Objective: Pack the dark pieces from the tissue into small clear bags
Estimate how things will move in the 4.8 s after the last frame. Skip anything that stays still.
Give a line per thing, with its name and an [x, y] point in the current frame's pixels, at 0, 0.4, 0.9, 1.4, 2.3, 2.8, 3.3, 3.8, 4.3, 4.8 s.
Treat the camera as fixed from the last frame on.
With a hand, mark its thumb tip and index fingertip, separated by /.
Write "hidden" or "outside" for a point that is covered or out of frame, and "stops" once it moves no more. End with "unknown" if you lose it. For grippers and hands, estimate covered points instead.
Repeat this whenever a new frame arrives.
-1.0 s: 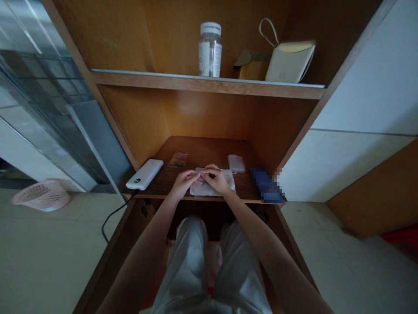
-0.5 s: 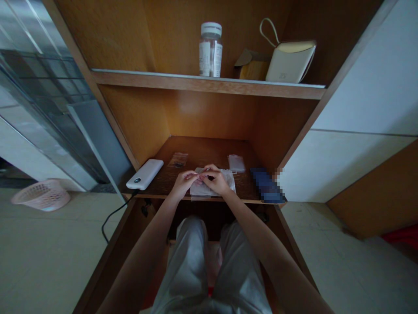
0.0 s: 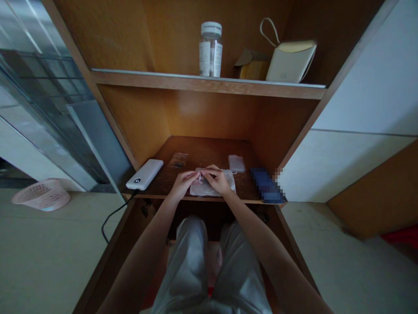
small clear zip bag: [202, 184] [202, 175] [210, 163] [235, 158] [233, 160] [234, 159] [233, 159] [233, 159] [235, 160] [236, 163]
small clear zip bag: [178, 160] [178, 160] [178, 160] [178, 160] [178, 160] [180, 159] [179, 159] [181, 157] [187, 171] [187, 170]
left hand: [200, 174]/[202, 174] [194, 170]/[199, 172] [196, 171]/[200, 170] [197, 171]/[200, 173] [185, 163]/[186, 163] [182, 166]/[184, 159] [184, 164]/[185, 163] [171, 152]/[172, 153] [184, 168]/[181, 166] [184, 168]/[182, 166]
right hand: [204, 173]/[200, 174] [209, 169]/[207, 168] [217, 165]/[214, 162] [241, 157]/[238, 155] [230, 162]/[235, 155] [229, 164]/[234, 157] [231, 161]/[234, 154] [232, 160]/[233, 154] [227, 160]/[223, 156] [200, 170]/[197, 168]

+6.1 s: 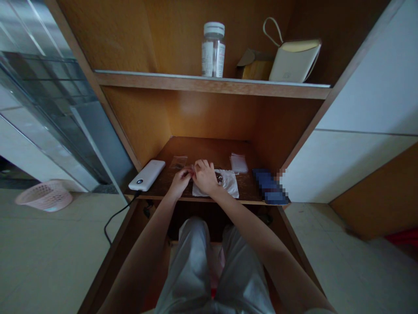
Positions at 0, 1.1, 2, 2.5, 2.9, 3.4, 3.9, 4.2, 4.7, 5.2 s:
small clear zip bag: [190, 169] [196, 166] [194, 170] [196, 171] [212, 172] [212, 170] [202, 171] stops
left hand: [193, 174]/[194, 175] [187, 169]/[186, 169] [191, 176]/[190, 162] [195, 176]/[194, 164] [212, 177]/[210, 165] [211, 177]/[210, 165] [200, 177]/[197, 165] [199, 176]/[196, 165] [201, 177]/[197, 165] [200, 176]/[199, 166]
right hand: [195, 171]/[193, 169] [201, 164]/[203, 164] [198, 170]/[200, 172] unknown

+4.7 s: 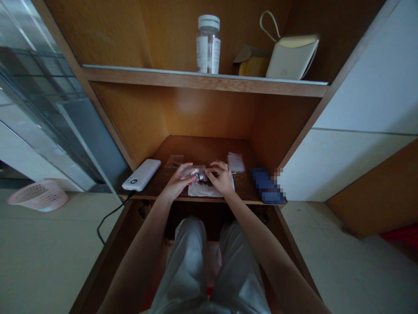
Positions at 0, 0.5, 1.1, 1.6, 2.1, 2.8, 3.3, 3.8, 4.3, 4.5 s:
small clear zip bag: [195, 173] [197, 170] [198, 172] [200, 173] [197, 170] [202, 177] [198, 185] stops
left hand: [196, 177]/[193, 165] [196, 176]/[195, 165] [192, 172]/[198, 171] [191, 170]/[198, 171] [186, 168]/[194, 165] [197, 178]/[198, 175] [197, 177]/[197, 174] [198, 177]/[199, 176] [198, 178]/[198, 180] [196, 175]/[199, 176]

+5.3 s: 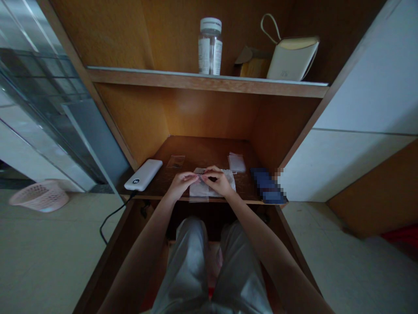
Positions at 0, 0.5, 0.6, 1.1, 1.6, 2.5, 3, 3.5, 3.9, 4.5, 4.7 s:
small clear zip bag: [199, 188] [206, 188] [205, 186] [201, 174] [234, 157] [233, 160] [233, 159] [234, 159] [235, 160] stops
small clear zip bag: [176, 161] [176, 161] [176, 161] [176, 161] [176, 161] [176, 161] [177, 160] [184, 162] [189, 163] [193, 169] [193, 169]
left hand: [199, 178]/[200, 177] [200, 179]/[202, 183] [199, 177]/[202, 179] [191, 169]/[195, 169] [193, 172]/[197, 172] [180, 167]/[181, 163] [179, 167]/[181, 169] unknown
right hand: [203, 178]/[202, 178] [204, 177]/[203, 178] [205, 175]/[203, 176] [210, 171]/[209, 176] [240, 155]/[239, 154] [228, 162]/[233, 155] [228, 162]/[233, 156] [228, 162]/[233, 156] [228, 160]/[233, 153] [215, 162]/[211, 162] [202, 167]/[199, 170]

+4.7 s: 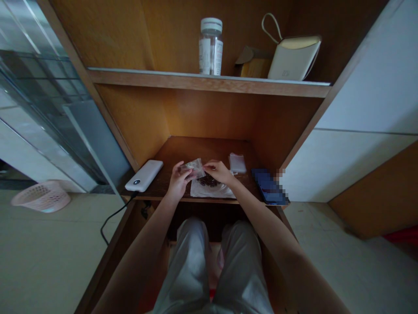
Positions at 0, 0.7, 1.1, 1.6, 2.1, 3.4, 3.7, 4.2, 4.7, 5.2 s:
small clear zip bag: [194, 169] [195, 170] [193, 172] [194, 173] [194, 172] [195, 167] [195, 171] [203, 169] [214, 171] [204, 173]
left hand: [191, 170]/[185, 163] [192, 173]/[190, 173] [194, 171]/[194, 171] [196, 172]/[195, 174] [197, 175]/[194, 176] [192, 172]/[191, 166] [195, 177]/[194, 162] [202, 173]/[201, 164] [218, 175]/[215, 166] [206, 177]/[201, 165]
right hand: [203, 168]/[200, 170] [198, 171]/[192, 168] [196, 173]/[191, 172] [198, 172]/[195, 174] [198, 170]/[199, 170] [202, 161]/[203, 168] [201, 166]/[205, 175] [228, 157]/[223, 157] [228, 163]/[222, 162] [218, 170]/[216, 173]

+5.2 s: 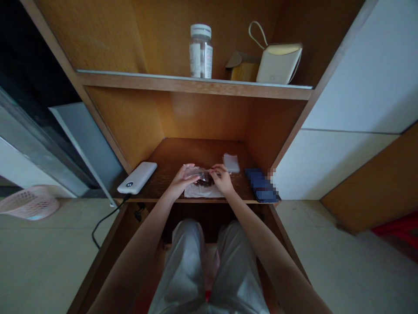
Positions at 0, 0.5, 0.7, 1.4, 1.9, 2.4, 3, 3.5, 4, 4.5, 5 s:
small clear zip bag: [197, 174] [200, 172] [201, 174] [202, 177] [200, 183] [201, 183] [199, 186] [199, 191] [198, 192] [201, 185] [203, 183]
left hand: [199, 177]/[195, 166] [197, 177]/[195, 166] [196, 176]/[196, 171] [195, 174]/[198, 172] [198, 176]/[198, 178] [195, 175]/[198, 177] [197, 177]/[198, 179] [200, 180]/[200, 181] [201, 181]/[201, 181] [197, 176]/[197, 178] [195, 174]/[197, 175]
right hand: [211, 170]/[210, 173] [212, 172]/[211, 173] [213, 171]/[212, 172] [214, 170]/[210, 170] [208, 175]/[206, 170] [209, 173]/[208, 175] [205, 177]/[204, 178] [203, 181]/[202, 181] [202, 182]/[201, 182] [207, 175]/[205, 177] [211, 172]/[211, 172]

